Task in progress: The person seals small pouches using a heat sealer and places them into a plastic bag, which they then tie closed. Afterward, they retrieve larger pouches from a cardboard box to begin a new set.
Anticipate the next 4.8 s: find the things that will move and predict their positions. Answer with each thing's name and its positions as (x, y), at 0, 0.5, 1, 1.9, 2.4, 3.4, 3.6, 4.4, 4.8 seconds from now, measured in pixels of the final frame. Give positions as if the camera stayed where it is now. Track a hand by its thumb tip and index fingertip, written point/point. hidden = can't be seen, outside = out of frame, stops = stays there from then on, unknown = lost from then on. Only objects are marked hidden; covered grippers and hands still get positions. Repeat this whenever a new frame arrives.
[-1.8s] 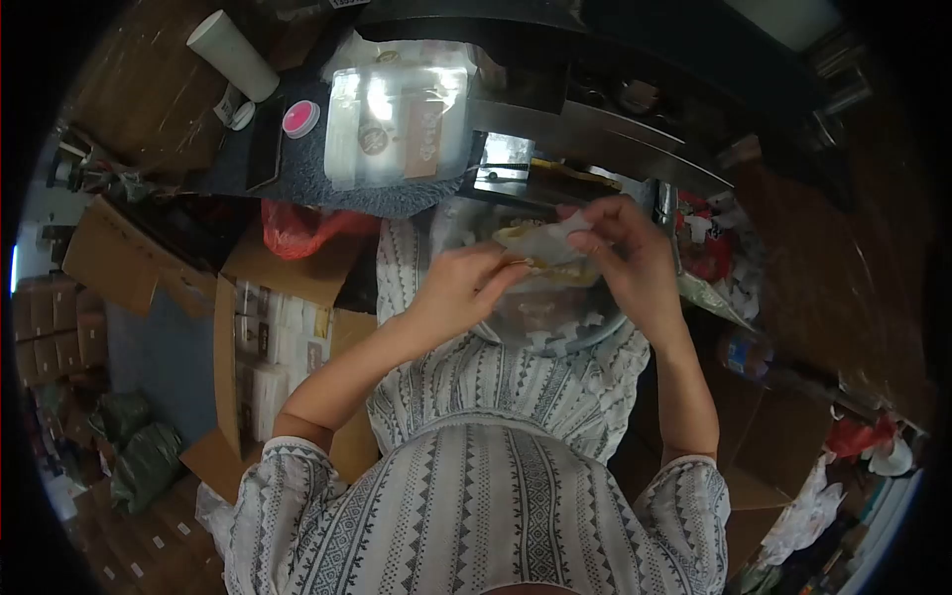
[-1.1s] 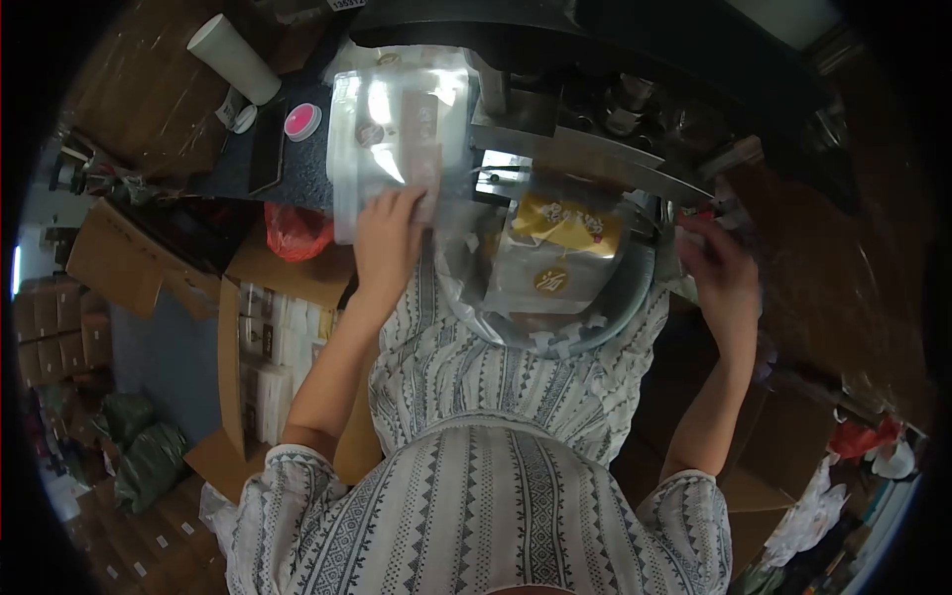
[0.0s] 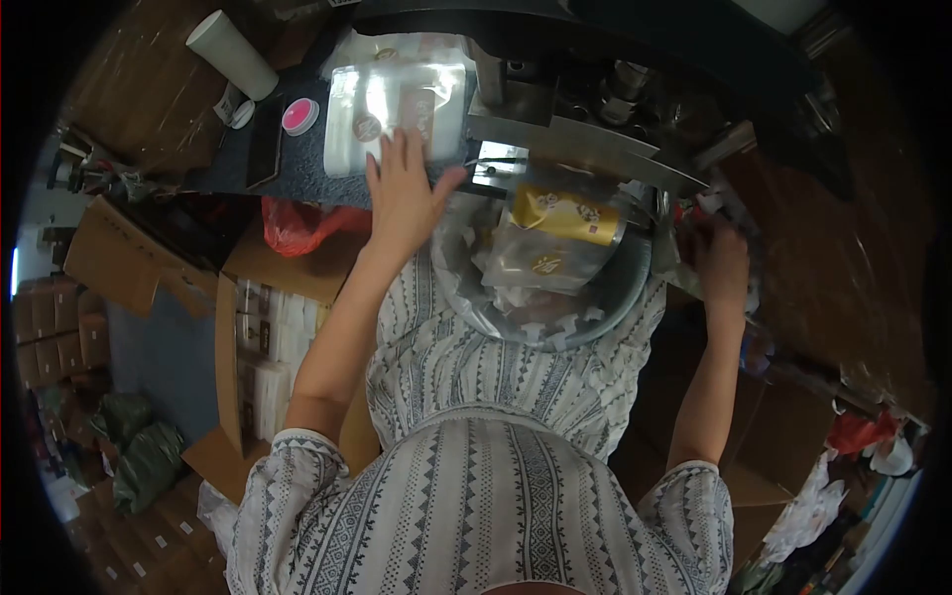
clear printed pouch: (393, 125) (395, 170) (467, 219) (550, 246) (550, 246) hidden hidden hidden hidden
clear printed pouch: hidden hidden (394, 118) (392, 128) (444, 208) (557, 244) (557, 244) (557, 244) hidden
clear printed pouch: hidden hidden hidden hidden (394, 122) (394, 130) (393, 161) (507, 240) (557, 258)
white plastic spout: hidden hidden (594, 224) (579, 200) (570, 187) hidden hidden hidden hidden
left hand: (448, 163)/(415, 130) (406, 212)/(408, 172) (450, 238)/(456, 223) (452, 189)/(437, 150) (430, 228)/(433, 213) (457, 191)/(426, 145) (425, 215)/(413, 169) (495, 274)/(499, 264) (550, 202)/(549, 230)
right hand: (702, 234)/(713, 218) (709, 234)/(711, 219) (591, 241)/(607, 210) (699, 218)/(701, 203) (618, 245)/(615, 217) (701, 250)/(707, 235) (708, 241)/(715, 229) (570, 263)/(563, 228) (685, 227)/(692, 214)

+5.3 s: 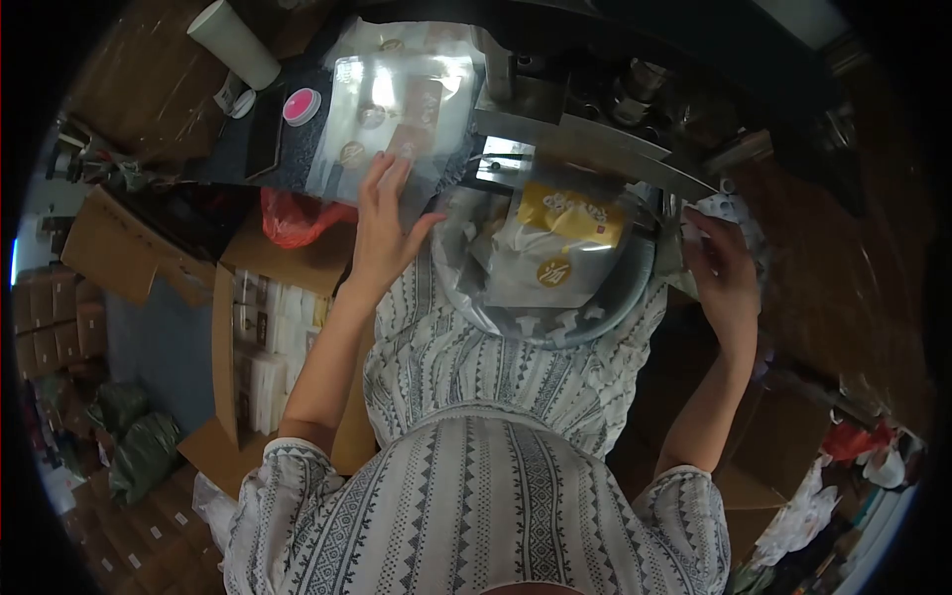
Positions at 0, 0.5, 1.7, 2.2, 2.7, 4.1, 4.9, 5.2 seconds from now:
clear printed pouch: (375, 155) (428, 213) (550, 257) (550, 257) (550, 257) hidden hidden hidden
clear printed pouch: hidden (396, 112) (388, 157) (450, 207) (468, 211) (553, 262) (559, 253) hidden
clear printed pouch: hidden hidden hidden (398, 112) (398, 112) (398, 112) (399, 177) (470, 228)
white plastic spout: hidden hidden hidden hidden hidden hidden (660, 230) (548, 237)
left hand: (438, 212)/(407, 161) (424, 239)/(430, 223) (418, 207)/(411, 162) (443, 230)/(442, 221) (457, 229)/(458, 220) (544, 258)/(535, 261) (401, 217)/(401, 202) (465, 254)/(466, 244)
right hand: (694, 246)/(692, 215) (565, 240)/(566, 209) (690, 233)/(692, 211) (676, 241)/(681, 223) (652, 280)/(647, 269) (614, 247)/(624, 201) (667, 244)/(662, 220) (558, 245)/(551, 216)

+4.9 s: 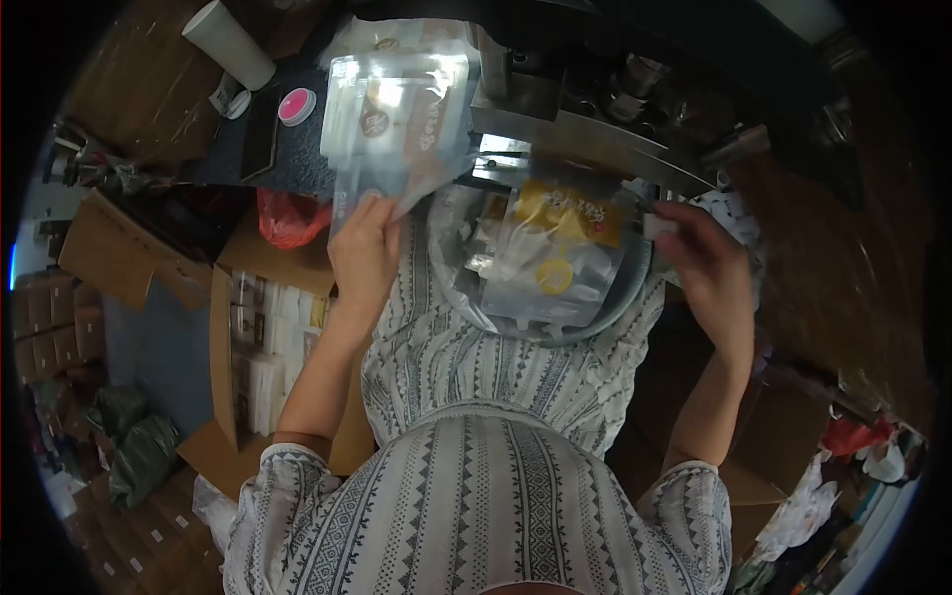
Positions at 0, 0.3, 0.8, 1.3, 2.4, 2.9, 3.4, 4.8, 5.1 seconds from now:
clear printed pouch: (396, 176) (467, 226) (529, 253) (554, 262) hidden hidden hidden hidden hidden
clear printed pouch: hidden (394, 118) (394, 118) (394, 118) (495, 244) (552, 259) (553, 250) hidden hidden
clear printed pouch: hidden hidden hidden hidden (393, 117) (393, 117) (404, 197) (549, 250) (549, 250)
clear printed pouch: hidden hidden hidden hidden hidden hidden (392, 108) (405, 196) (451, 212)
white plastic spout: (657, 226) (546, 234) (600, 250) hidden hidden hidden hidden hidden hidden
white plastic spout: hidden hidden hidden hidden hidden hidden hidden (691, 229) (620, 229)
left hand: (398, 216)/(397, 201) (462, 252)/(463, 242) (528, 259)/(524, 250) (552, 193)/(551, 206) (469, 256)/(475, 247) (547, 207)/(543, 218) (406, 216)/(407, 206) (414, 218)/(414, 209) (441, 229)/(446, 216)
right hand: (665, 241)/(660, 217) (556, 242)/(549, 213) (614, 256)/(611, 231) (687, 210)/(693, 196) (588, 256)/(574, 235) (699, 235)/(698, 215) (675, 242)/(676, 224) (696, 247)/(691, 225) (612, 246)/(626, 224)

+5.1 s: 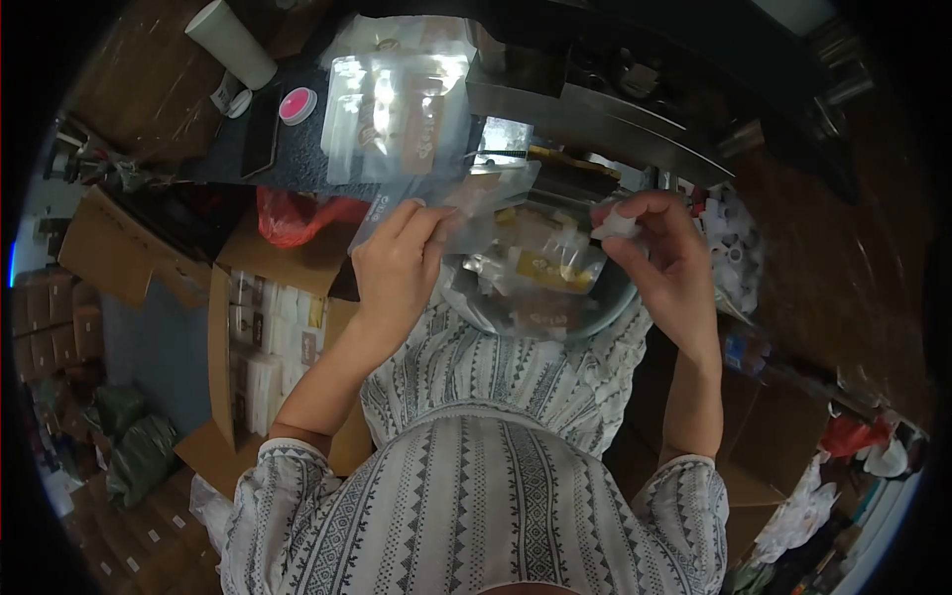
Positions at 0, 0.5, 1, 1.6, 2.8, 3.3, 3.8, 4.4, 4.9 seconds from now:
clear printed pouch: (449, 208) (531, 265) (550, 250) (550, 240) hidden hidden hidden hidden hidden
clear printed pouch: (390, 125) (390, 125) (390, 125) (400, 196) (556, 238) hidden hidden hidden hidden
clear printed pouch: hidden hidden hidden (394, 108) (384, 151) (483, 233) (549, 239) hidden hidden
clear printed pouch: hidden hidden hidden hidden hidden (391, 109) (391, 109) (453, 222) (548, 246)
white plastic spout: (616, 225) (581, 210) hidden hidden hidden hidden hidden hidden hidden
left hand: (439, 225)/(444, 213) (540, 255)/(534, 254) (553, 185)/(552, 201) (397, 211)/(400, 198) (416, 196)/(413, 168) (497, 266)/(498, 255) (471, 136)/(455, 118) (446, 249)/(451, 236) (555, 180)/(560, 198)
right hand: (608, 241)/(622, 220) (599, 232)/(616, 204) (693, 197)/(697, 185) (613, 246)/(615, 214) (698, 231)/(696, 218) (563, 241)/(556, 214) (689, 235)/(688, 223) (552, 244)/(540, 219) (668, 236)/(680, 205)

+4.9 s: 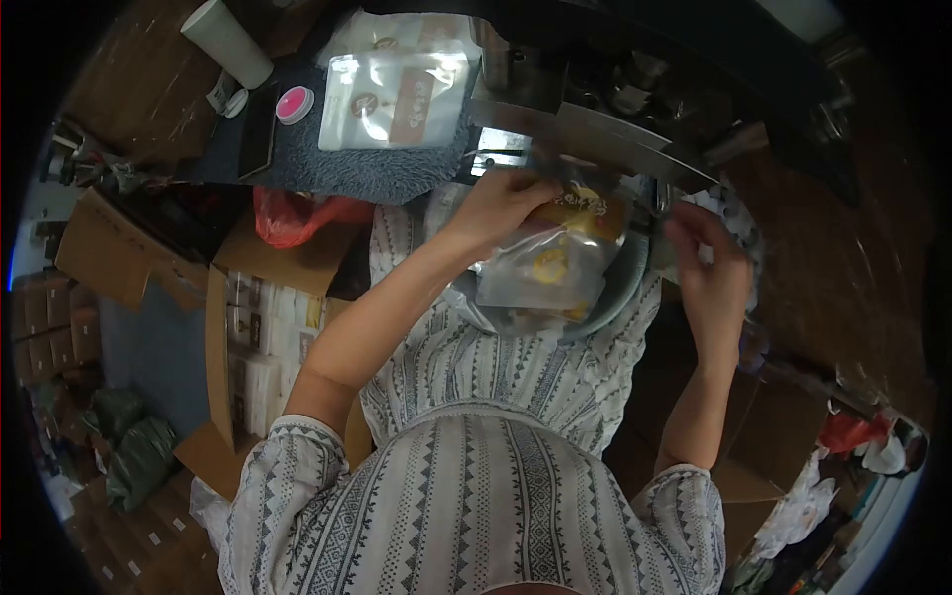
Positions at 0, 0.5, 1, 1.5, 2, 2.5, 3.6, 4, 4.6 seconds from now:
clear printed pouch: (390, 104) (375, 118) (370, 166) (501, 231) (550, 235) (550, 235) hidden hidden hidden
clear printed pouch: hidden hidden hidden (359, 132) (359, 132) (404, 201) (558, 247) (558, 247) hidden
clear printed pouch: hidden hidden hidden hidden hidden (361, 127) (370, 148) (409, 202) (534, 268)
white plastic spout: hidden hidden hidden hidden hidden hidden hidden (562, 236) (573, 197)
left hand: (556, 179)/(560, 197) (422, 108)/(397, 78) (387, 211)/(391, 183) (502, 263)/(508, 251) (464, 149)/(441, 128) (403, 224)/(406, 212) (427, 204)/(418, 156) (409, 229)/(411, 215) (531, 244)/(529, 242)
right hand: (669, 235)/(680, 205) (691, 241)/(697, 232) (698, 234)/(703, 221) (572, 239)/(568, 214) (693, 212)/(691, 198) (681, 239)/(684, 213) (689, 240)/(697, 231) (567, 252)/(568, 222) (599, 233)/(601, 195)

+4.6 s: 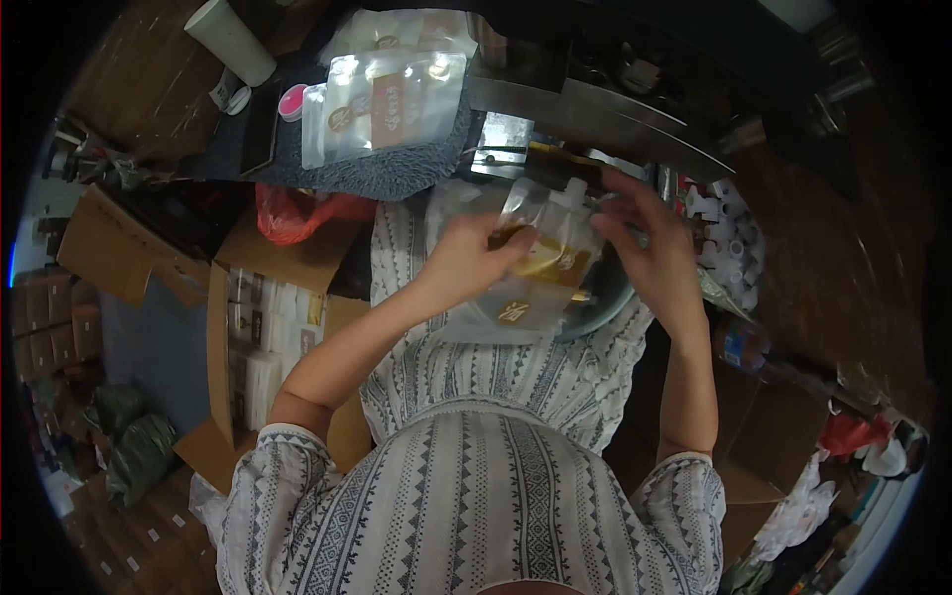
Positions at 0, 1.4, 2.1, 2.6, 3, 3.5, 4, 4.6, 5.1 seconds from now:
clear printed pouch: (372, 116) (479, 234) (548, 246) (552, 230) (552, 230) hidden hidden hidden hidden
clear printed pouch: hidden (390, 102) (390, 102) (394, 172) (439, 196) (537, 250) (545, 244) (545, 244) hidden
clear printed pouch: hidden hidden hidden hidden (391, 98) (391, 98) (392, 109) (452, 205) (552, 246)
white plastic spout: hidden hidden hidden (687, 223) (549, 197) (580, 179) hidden hidden hidden
left hand: (530, 240)/(529, 238) (508, 267)/(511, 256) (538, 183)/(533, 186) (399, 200)/(393, 193) (406, 228)/(404, 219) (522, 249)/(520, 255) (444, 173)/(419, 125) (430, 229)/(433, 214) (543, 210)/(541, 222)
right hand: (598, 229)/(600, 192) (574, 245)/(565, 225) (693, 215)/(700, 199) (674, 234)/(682, 211) (555, 218)/(558, 189) (617, 216)/(621, 184) (693, 234)/(696, 218) (578, 218)/(592, 190) (645, 223)/(654, 192)

